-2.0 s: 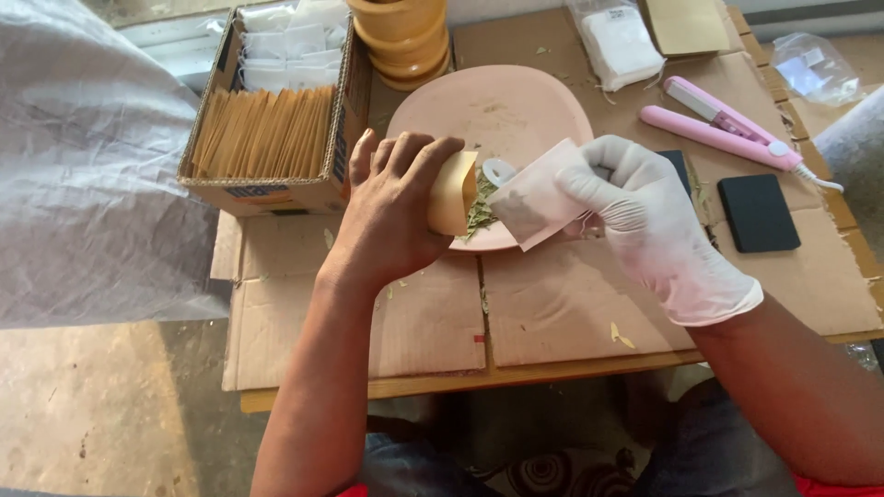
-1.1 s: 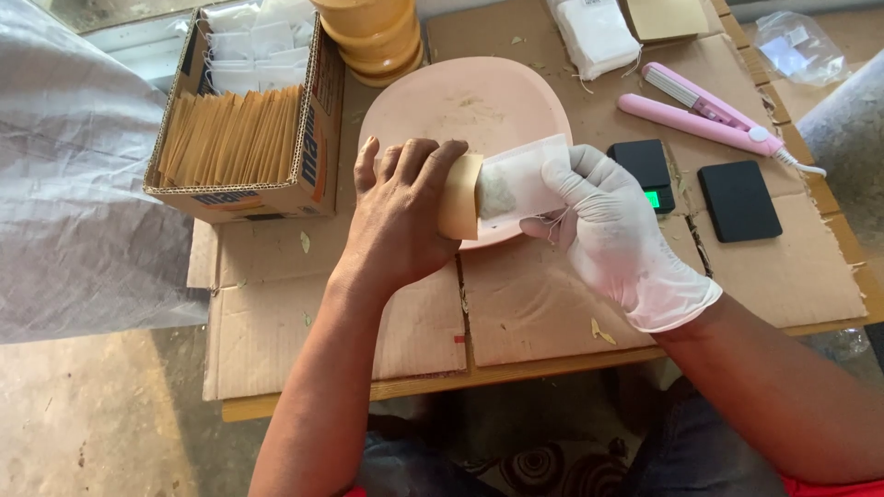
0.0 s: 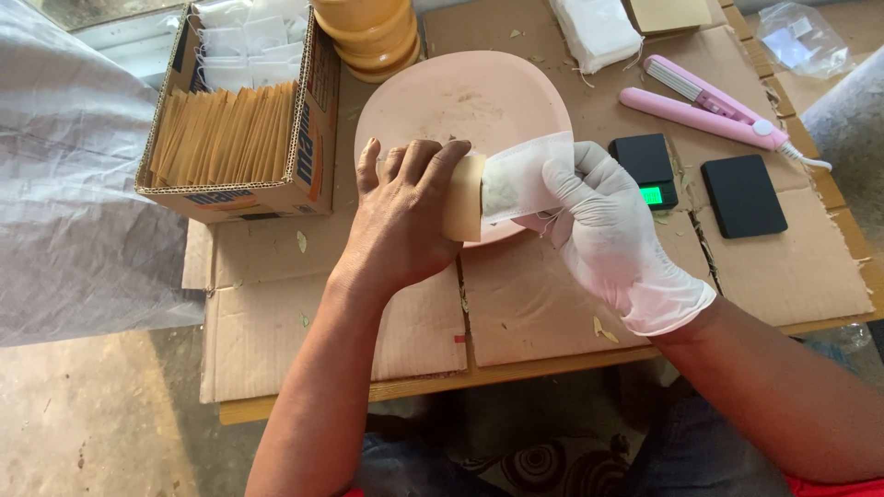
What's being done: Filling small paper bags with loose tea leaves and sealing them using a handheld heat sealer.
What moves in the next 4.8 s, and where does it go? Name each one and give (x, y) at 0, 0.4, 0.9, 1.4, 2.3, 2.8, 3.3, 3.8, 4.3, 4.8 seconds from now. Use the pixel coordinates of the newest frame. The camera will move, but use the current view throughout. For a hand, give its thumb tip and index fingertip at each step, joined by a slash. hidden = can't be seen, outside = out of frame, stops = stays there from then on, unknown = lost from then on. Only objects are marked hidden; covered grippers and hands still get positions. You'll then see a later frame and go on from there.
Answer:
brown paper envelope: (460, 197) (462, 199) (463, 202) (464, 206) (472, 199) (472, 191) (473, 190) (475, 189) (477, 192) (482, 195)
white filled tea bag: (525, 178) (525, 182) (526, 185) (520, 193) (550, 177) (535, 189) (533, 189) (532, 188) stops
left hand: (443, 235)/(464, 151) (457, 238)/(466, 151) (453, 243)/(467, 161) (464, 238)/(470, 170) (470, 236)/(470, 159) (449, 222)/(460, 145) (447, 229)/(456, 138) (444, 229)/(458, 138) (453, 232)/(460, 142) (473, 243)/(468, 147)
right hand: (553, 162)/(546, 163) (549, 169)/(545, 166) (549, 170)/(548, 172) (538, 181)/(536, 175) (535, 183)/(548, 158) (521, 195)/(530, 178) (510, 192)/(531, 180) (503, 194)/(521, 177) (518, 189)/(529, 177) (515, 191)/(527, 183)

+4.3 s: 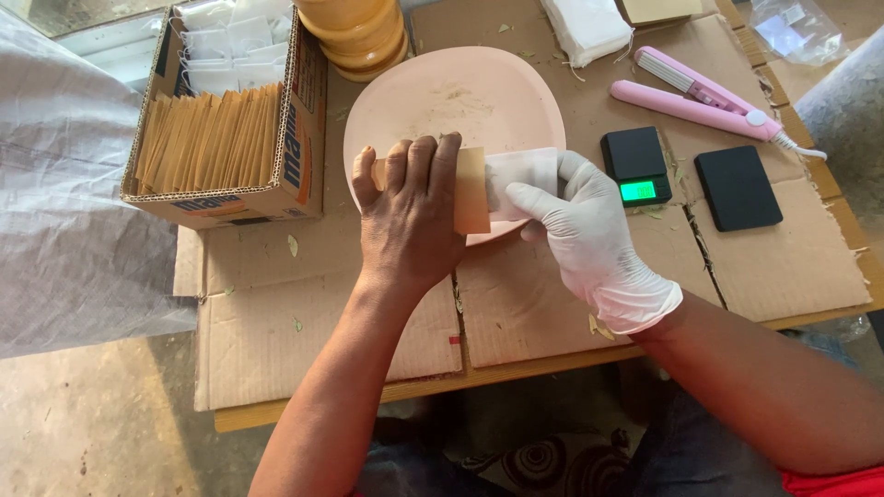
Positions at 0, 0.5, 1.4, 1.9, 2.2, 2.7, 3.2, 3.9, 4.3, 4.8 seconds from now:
brown paper envelope: (468, 191) (473, 193) (464, 225) (475, 240) (476, 217) (459, 192) (474, 192) (472, 193) (477, 188) (476, 187)
white filled tea bag: (518, 182) (517, 186) (501, 241) (505, 257) (506, 250) (496, 248) hidden hidden hidden hidden
left hand: (445, 232)/(449, 140) (465, 242)/(457, 145) (466, 266)/(499, 166) (471, 268)/(521, 197) (459, 244)/(487, 166) (385, 166)/(413, 131) (428, 158)/(452, 142) (432, 163)/(439, 139) stops
right hand: (509, 187)/(520, 174) (506, 189)/(517, 180) (521, 213)/(491, 216) (481, 252)/(483, 234) (482, 231)/(510, 230) (490, 226)/(460, 215) (506, 224)/(493, 203) (511, 236)/(486, 211) (525, 226)/(515, 209) (511, 225)/(507, 223)

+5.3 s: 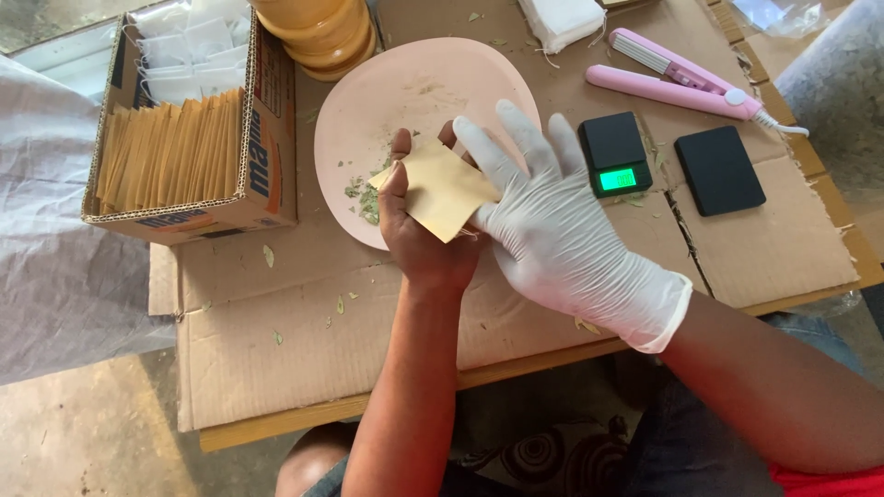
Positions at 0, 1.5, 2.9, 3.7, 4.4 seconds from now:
right hand: (490, 220)/(478, 216) (516, 219)/(476, 193) (479, 195)/(485, 197) (466, 236)/(465, 196) (471, 234)/(479, 226)

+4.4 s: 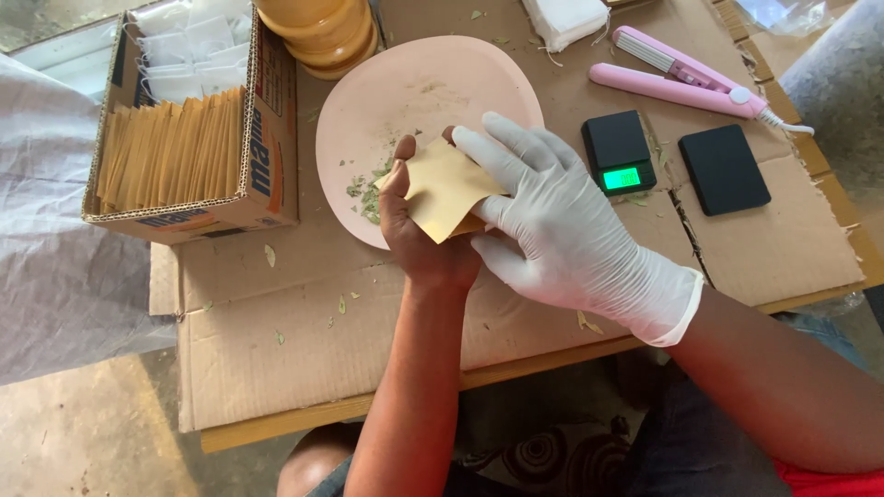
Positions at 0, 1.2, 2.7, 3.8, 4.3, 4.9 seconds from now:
brown paper envelope: (443, 189) (433, 187) (464, 256) (449, 254) (446, 247) (453, 245)
left hand: (401, 168)/(409, 144) (383, 167)/(399, 152) (452, 248)/(451, 239) (417, 229)/(423, 233) (413, 228)/(421, 224) (425, 231)/(427, 219)
right hand: (474, 233)/(481, 224) (494, 197)/(473, 192) (484, 210)/(458, 167) (497, 176)/(494, 158) (664, 104)/(678, 77) (666, 98)/(694, 78)

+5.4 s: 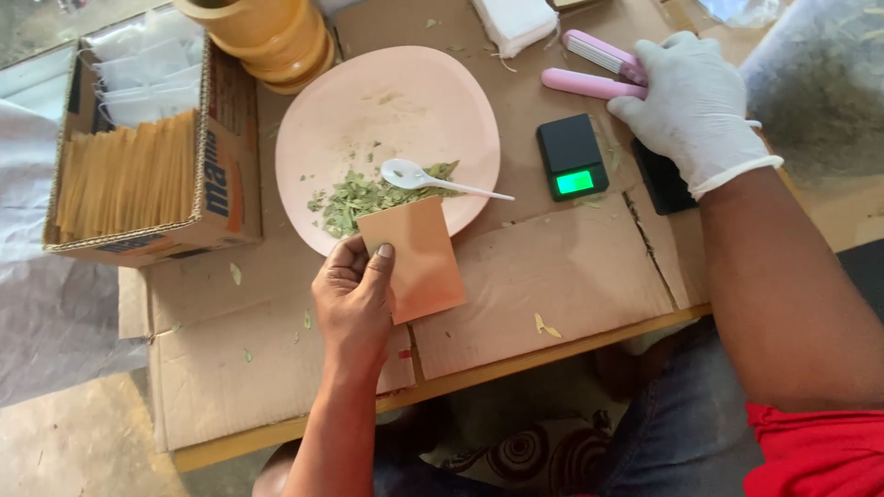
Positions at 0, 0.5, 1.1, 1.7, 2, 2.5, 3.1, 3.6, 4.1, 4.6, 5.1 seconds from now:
brown paper envelope: (414, 260) (414, 260) (407, 257) (400, 269) (398, 271) (404, 270) stops
pink handheld heat sealer: (617, 72) (618, 74) (498, 164) (426, 228) stops
left hand: (384, 246)/(385, 234) (385, 248)/(382, 234) (378, 250)/(378, 228) (366, 255)/(373, 240) (362, 255)/(370, 238) (367, 256)/(370, 237) stops
right hand: (623, 100)/(645, 79) (621, 98)/(641, 79) (521, 194)/(485, 150) (451, 247)/(424, 200) stops

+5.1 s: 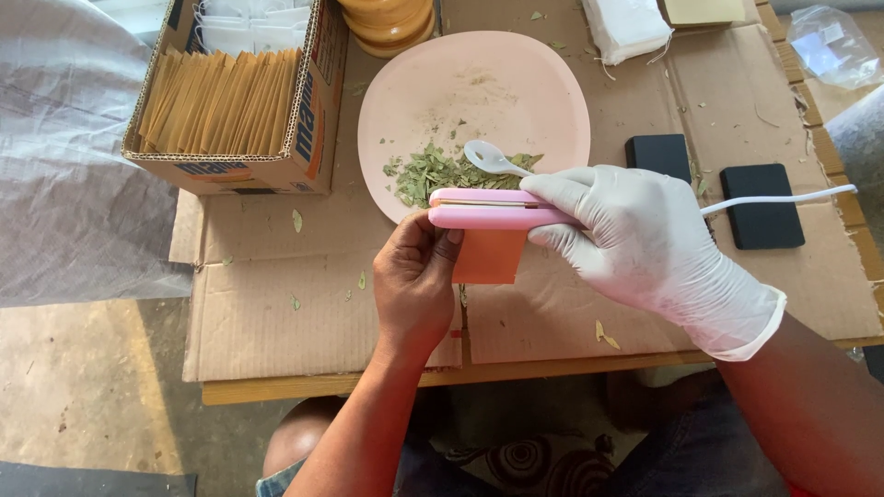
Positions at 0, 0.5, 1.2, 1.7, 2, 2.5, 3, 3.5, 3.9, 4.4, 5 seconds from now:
left hand: (456, 226)/(460, 216) (456, 228)/(462, 217) (457, 227)/(458, 207) (464, 233)/(465, 221) (477, 241)/(477, 218) (476, 245)/(478, 222) (480, 260)/(483, 239) stops

